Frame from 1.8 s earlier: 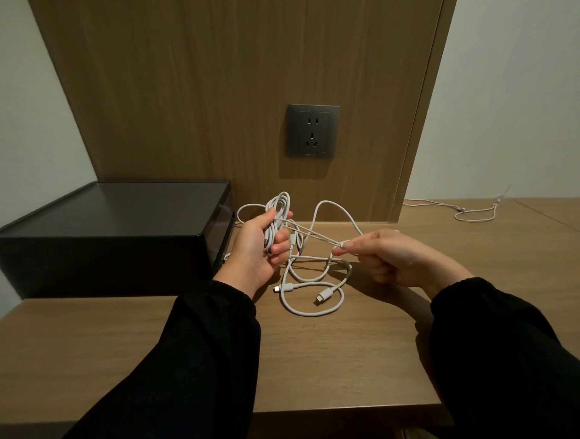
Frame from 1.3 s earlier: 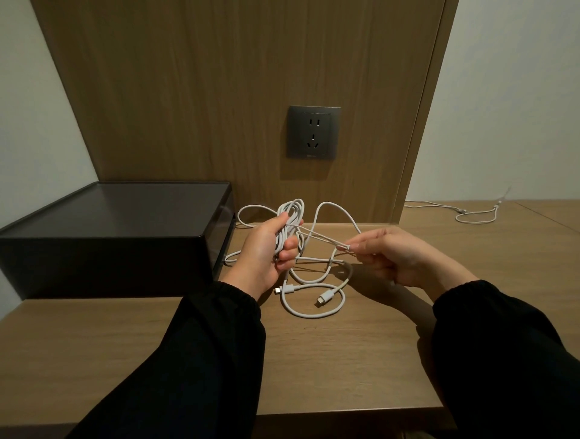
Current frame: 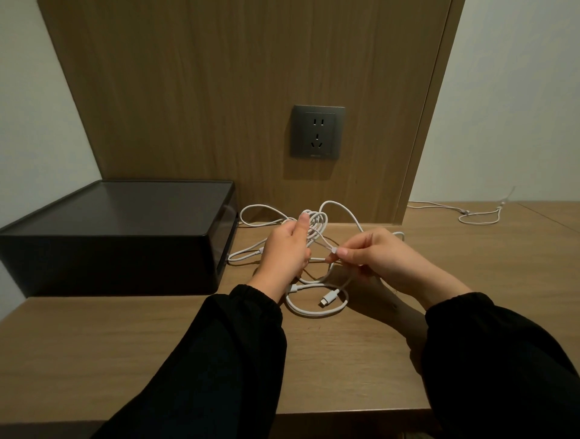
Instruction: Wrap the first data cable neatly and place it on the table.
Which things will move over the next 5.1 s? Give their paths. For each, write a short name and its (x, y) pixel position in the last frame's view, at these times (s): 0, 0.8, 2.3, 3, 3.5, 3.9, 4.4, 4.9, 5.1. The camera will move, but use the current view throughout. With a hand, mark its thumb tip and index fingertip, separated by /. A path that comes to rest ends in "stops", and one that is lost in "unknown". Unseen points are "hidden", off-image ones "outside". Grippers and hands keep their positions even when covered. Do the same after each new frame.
white data cable: (314, 228) (321, 229) (329, 247) (336, 241) (332, 240) (334, 246) (313, 222) (334, 250) (333, 248)
left hand: (305, 211)/(317, 227) (311, 211)/(315, 219) (326, 243)/(327, 246) (331, 237)/(333, 235) (326, 237)/(328, 240) (325, 242)/(330, 244) (302, 226)/(303, 220) (326, 243)/(331, 249) (323, 243)/(327, 245)
right hand: (334, 249)/(327, 259) (338, 245)/(331, 251) (352, 221)/(344, 215) (360, 209)/(363, 201) (353, 216)/(358, 205) (350, 216)/(356, 206) (337, 233)/(325, 225) (343, 218)/(345, 240) (343, 219)/(333, 234)

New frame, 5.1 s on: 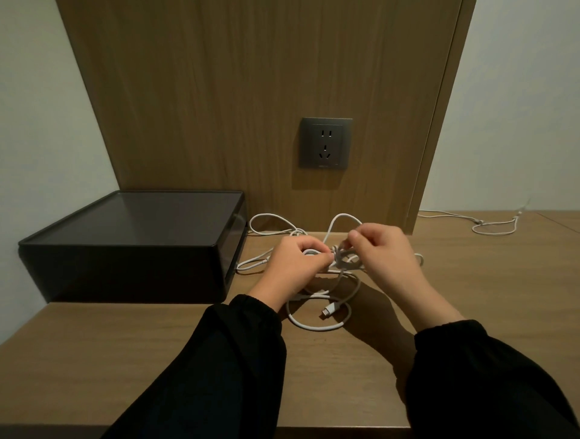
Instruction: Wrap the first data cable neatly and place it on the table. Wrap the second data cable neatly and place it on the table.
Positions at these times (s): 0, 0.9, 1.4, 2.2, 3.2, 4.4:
white data cable: (341, 259) (273, 265) (113, 313) (107, 310) stops
white data cable: (339, 216) (339, 216) (339, 216) (339, 216) (339, 216) (321, 237)
left hand: (331, 254)/(334, 256) (255, 269)/(261, 261) (102, 311)/(107, 302) (259, 288)/(274, 270) (280, 251)/(287, 240) (284, 244)/(292, 237)
right hand: (350, 230)/(341, 245) (281, 263)/(266, 264) (120, 310)/(116, 301) (325, 280)/(307, 265) (325, 250)/(303, 224) (351, 221)/(341, 225)

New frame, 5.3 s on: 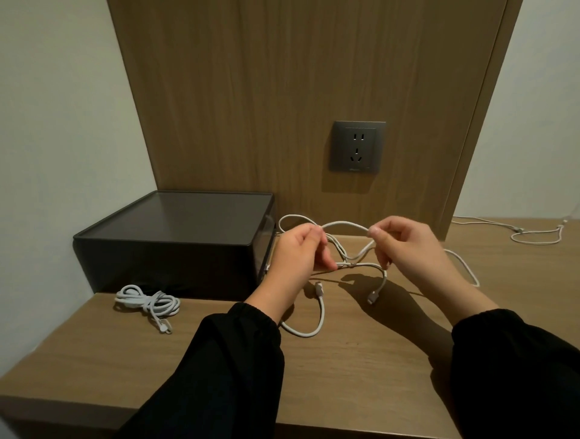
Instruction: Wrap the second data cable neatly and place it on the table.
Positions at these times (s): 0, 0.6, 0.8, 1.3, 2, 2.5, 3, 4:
white data cable: (346, 228) (319, 233) (316, 243) (298, 255) (309, 281) (331, 279) (347, 281) (317, 240)
left hand: (317, 227)/(329, 244) (323, 227)/(333, 230) (323, 227)/(331, 241) (286, 224)/(301, 237) (307, 239)/(325, 253) (342, 258)/(361, 284) (361, 292)/(368, 309) (331, 236)/(348, 236)
right hand: (368, 233)/(364, 239) (345, 264)/(342, 263) (338, 274)/(334, 275) (341, 272)/(341, 273) (359, 267)/(342, 266) (348, 258)/(359, 255) (346, 260)/(364, 264) (347, 256)/(346, 256)

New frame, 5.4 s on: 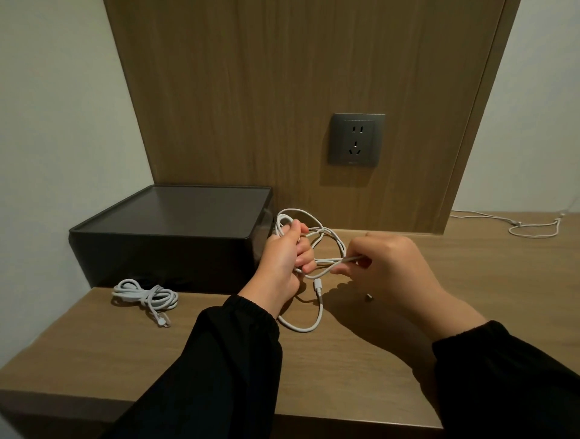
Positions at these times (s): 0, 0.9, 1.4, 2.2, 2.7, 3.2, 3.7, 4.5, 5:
white data cable: (292, 240) (324, 259) (344, 271) (303, 231) (295, 232) (295, 231) (282, 232) (287, 245) (281, 241)
left hand: (295, 222)/(310, 232) (337, 225)/(348, 256) (362, 281)/(363, 292) (314, 218)/(324, 237) (305, 221)/(324, 229) (299, 218)/(323, 226) (291, 212)/(307, 226) (285, 216)/(303, 228) (283, 216)/(300, 228)
right hand: (331, 272)/(348, 271) (355, 242)/(361, 239) (350, 242)/(354, 242) (369, 236)/(365, 233) (362, 234)/(360, 231) (331, 267)/(328, 266) (337, 251)/(342, 240) (324, 285)/(303, 283) (343, 276)/(334, 281)

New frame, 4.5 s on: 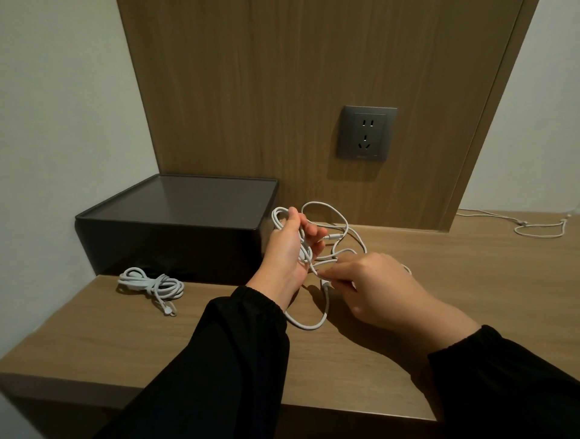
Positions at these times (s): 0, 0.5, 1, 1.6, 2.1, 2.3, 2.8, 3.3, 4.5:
white data cable: (295, 237) (289, 233) (294, 234) (324, 252) (340, 266) (355, 263) (321, 231) (316, 231) (295, 239)
left hand: (293, 207)/(311, 220) (291, 208)/(308, 221) (298, 210)/(312, 226) (338, 230)/(346, 250) (366, 238)/(361, 274) (377, 282)/(370, 293) (345, 225)/(352, 245) (336, 226)/(350, 237) (294, 204)/(307, 218)
right hand: (331, 277)/(310, 275) (350, 269)/(341, 274) (351, 274)/(336, 275) (365, 242)/(346, 238) (369, 229)/(370, 225) (362, 235)/(363, 230) (366, 244)/(363, 249) (388, 214)/(381, 210) (350, 249)/(359, 257)

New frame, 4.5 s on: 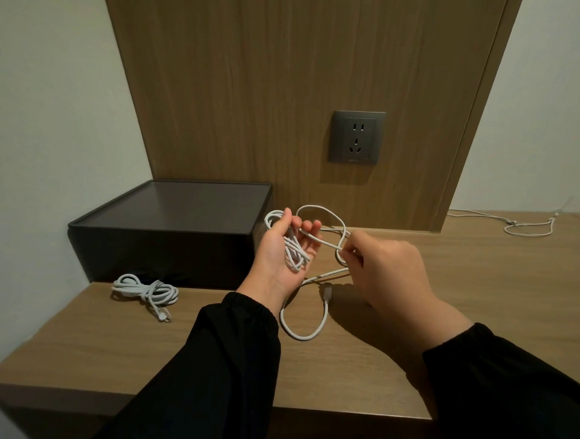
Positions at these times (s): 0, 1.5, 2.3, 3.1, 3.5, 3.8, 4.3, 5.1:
white data cable: (288, 243) (285, 236) (322, 254) (324, 253) (333, 261) (338, 265) (345, 270) (351, 259)
left hand: (287, 209)/(299, 222) (290, 211)/(302, 230) (350, 230)/(341, 265) (345, 267)/(347, 263) (358, 281)/(360, 271) (359, 291)/(362, 283) (366, 296)/(362, 296) (364, 277)/(362, 291)
right hand: (343, 252)/(351, 260) (323, 292)/(321, 291) (365, 230)/(365, 232) (368, 248)/(356, 244) (362, 265)/(352, 246) (352, 265)/(343, 241) (356, 262)/(350, 267) (362, 258)/(345, 237)

